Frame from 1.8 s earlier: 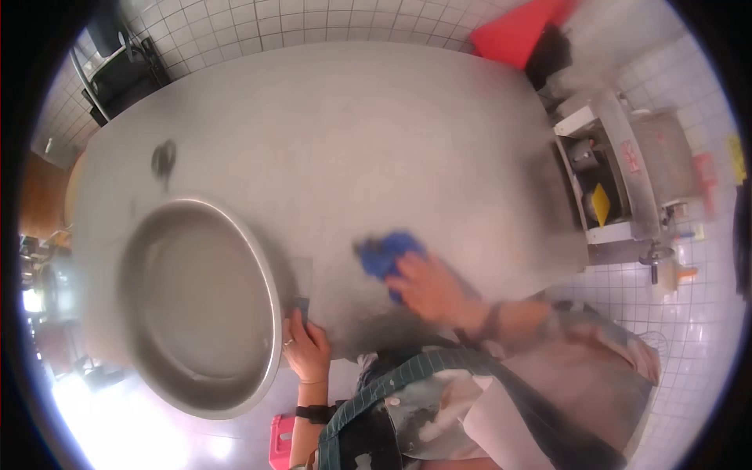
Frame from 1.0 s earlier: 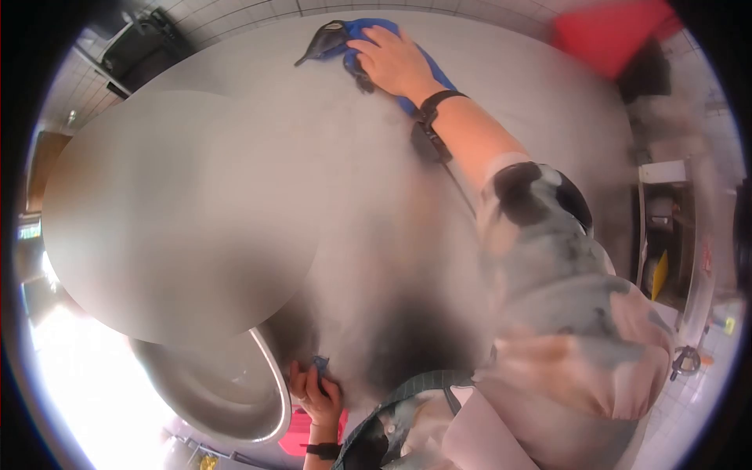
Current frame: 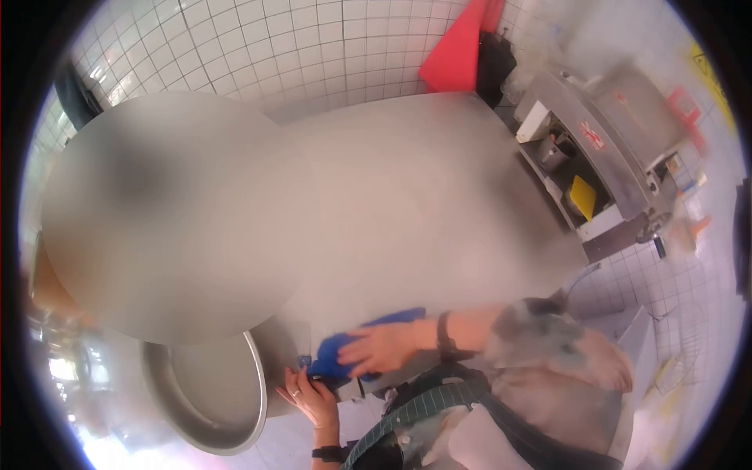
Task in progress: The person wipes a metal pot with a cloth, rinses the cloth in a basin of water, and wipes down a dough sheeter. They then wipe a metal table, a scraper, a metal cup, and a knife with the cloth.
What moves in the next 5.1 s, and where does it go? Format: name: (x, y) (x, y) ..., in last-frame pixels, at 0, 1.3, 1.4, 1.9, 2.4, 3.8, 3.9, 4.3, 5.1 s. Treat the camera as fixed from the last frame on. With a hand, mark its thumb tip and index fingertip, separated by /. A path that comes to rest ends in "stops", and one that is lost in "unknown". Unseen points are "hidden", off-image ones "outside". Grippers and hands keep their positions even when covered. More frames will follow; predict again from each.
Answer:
blue cloth: (350, 350) (494, 121) (490, 126) (362, 265) (452, 320) (541, 287) (542, 266) (499, 260) (439, 317)
blue-handled metal scraper: (304, 355) (294, 370) (306, 361) (311, 344) (294, 403) (405, 317) (429, 307) (449, 325) (425, 344)
left hand: (310, 380)/(302, 369) (313, 389)/(297, 386) (318, 379)/(300, 374) (323, 365)/(306, 358) (304, 418)/(288, 406) (411, 350)/(403, 334) (434, 336)/(429, 318) (449, 338)/(448, 335) (421, 365)/(417, 363)
right hand: (371, 369)/(350, 369) (487, 120)/(489, 114) (481, 125)/(484, 118) (377, 288)/(363, 281) (470, 340)/(453, 335) (550, 284)/(544, 268) (552, 267)/(550, 245) (492, 284)/(486, 268) (445, 331)/(430, 331)

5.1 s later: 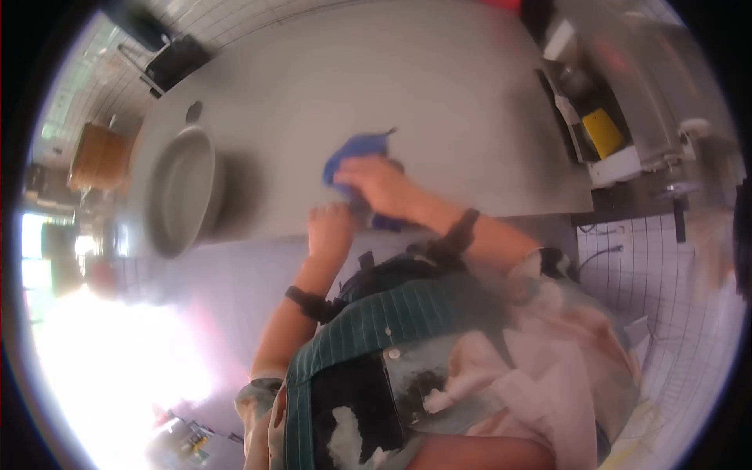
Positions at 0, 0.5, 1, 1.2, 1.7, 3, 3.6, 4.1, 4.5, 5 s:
blue cloth: (361, 167) (482, 136) (503, 162) (505, 161) (500, 154) (456, 107) (221, 214) (405, 184) (394, 164) (443, 69)
large metal basin: (183, 192) (183, 192) (183, 192) (183, 192) (183, 192) (183, 192) (183, 192) (183, 192) (206, 186) (281, 149)
blue-handled metal scraper: (354, 200) (371, 139) (555, 105) (563, 101) (550, 88) hidden hidden hidden (565, 103) (565, 103)
left hand: (343, 220)/(340, 217) (366, 159)/(360, 158) (562, 106)/(558, 111) (570, 104)/(566, 106) (548, 93)/(538, 77) (268, 207)/(271, 203) (207, 302)/(213, 296) (174, 246)/(184, 242) (192, 246)/(200, 237) (244, 222)/(252, 216)
right hand: (367, 185)/(346, 176) (489, 160)/(490, 139) (500, 179)/(511, 154) (501, 179)/(511, 154) (501, 177)/(509, 152) (454, 129)/(463, 106) (232, 251)/(211, 239) (412, 232)/(401, 208) (384, 195)/(383, 176) (448, 87)/(445, 78)

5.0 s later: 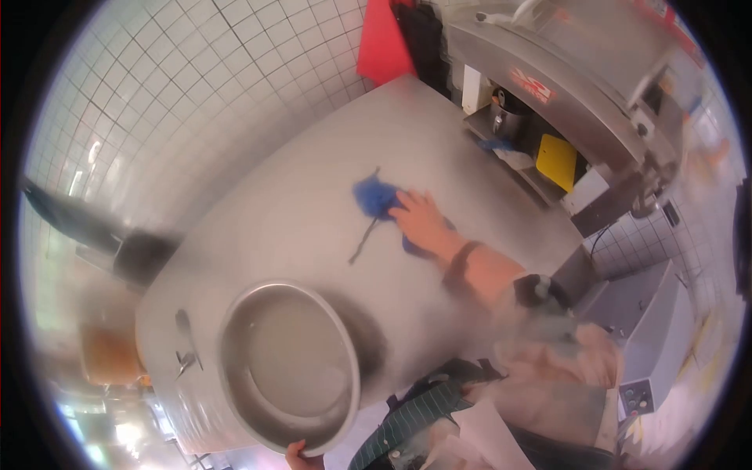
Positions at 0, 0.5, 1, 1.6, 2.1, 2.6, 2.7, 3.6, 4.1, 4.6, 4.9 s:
blue cloth: (385, 204) (401, 106) (405, 119) (471, 286) (288, 386) (264, 235) (271, 207) (198, 344) (201, 404) (214, 395) (188, 418)
large metal basin: (289, 368) (336, 311) (326, 275) (337, 265) stops
left hand: (297, 439)/(299, 426) (308, 404)/(308, 396) (304, 363)/(312, 360) (292, 412)/(298, 401) (246, 447)/(246, 441) (223, 438)/(221, 435) (226, 441)/(224, 437) (222, 439)/(218, 433) (225, 467)/(222, 462) outside outside
right hand: (400, 221)/(392, 213) (406, 113)/(401, 108) (414, 131)/(409, 121) (469, 307)/(466, 291) (307, 407)/(297, 398) (259, 245)/(258, 228) (263, 215)/(263, 198) (211, 349)/(205, 351) (200, 401)/(189, 390) (211, 400)/(205, 383) (189, 426)/(180, 412)

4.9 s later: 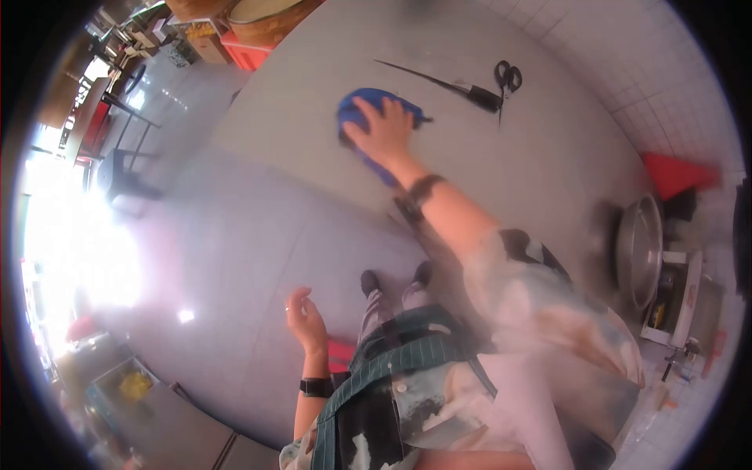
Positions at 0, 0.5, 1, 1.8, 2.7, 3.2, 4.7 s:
blue cloth: (376, 121) (476, 248) (374, 201) (401, 122) (511, 178) (417, 81) (428, 82)
black-handled knife: (447, 86) (447, 86) (447, 86) (447, 86) (409, 118) (281, 132) (291, 113)
left hand: (306, 299)/(307, 290) (333, 268)/(338, 261) (293, 283)/(298, 277) (275, 208)/(281, 201) (422, 130)/(436, 127) (302, 137)/(296, 109) (246, 127)/(247, 130)
right hand: (353, 127)/(368, 100) (472, 278)/(465, 257) (382, 225)/(357, 211) (395, 127)/(400, 102) (498, 187)/(515, 169) (415, 71)/(433, 70) (418, 76)/(436, 70)

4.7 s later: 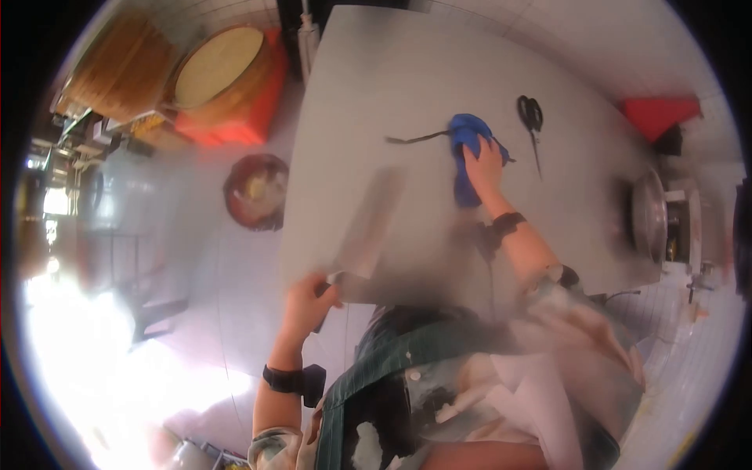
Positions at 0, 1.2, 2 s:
blue cloth: (472, 153) (341, 174) (336, 179)
left hand: (336, 287)/(333, 284) (364, 287)/(364, 289) (373, 286)/(371, 291)
right hand: (462, 149)/(475, 136) (346, 201)/(338, 187) (346, 203)/(340, 190)

